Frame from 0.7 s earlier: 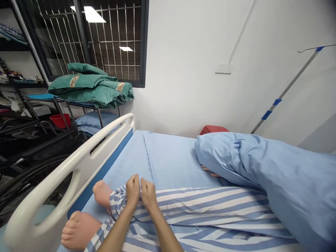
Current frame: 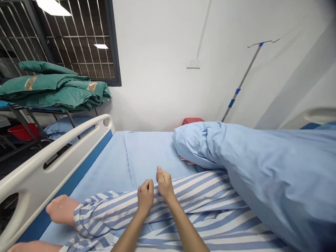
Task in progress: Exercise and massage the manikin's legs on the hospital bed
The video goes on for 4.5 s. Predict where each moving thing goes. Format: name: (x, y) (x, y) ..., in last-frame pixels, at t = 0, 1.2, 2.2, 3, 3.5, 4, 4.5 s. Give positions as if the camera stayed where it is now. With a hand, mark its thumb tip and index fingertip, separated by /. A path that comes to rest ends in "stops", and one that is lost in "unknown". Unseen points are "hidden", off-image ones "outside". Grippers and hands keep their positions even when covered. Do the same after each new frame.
left hand: (151, 177)/(150, 187) (119, 202)/(116, 217) unknown
right hand: (158, 170)/(157, 181) (179, 171)/(177, 176) (91, 240)/(87, 251) (110, 233)/(105, 249) (119, 228)/(112, 245) (128, 232)/(123, 247) (135, 230)/(128, 249)

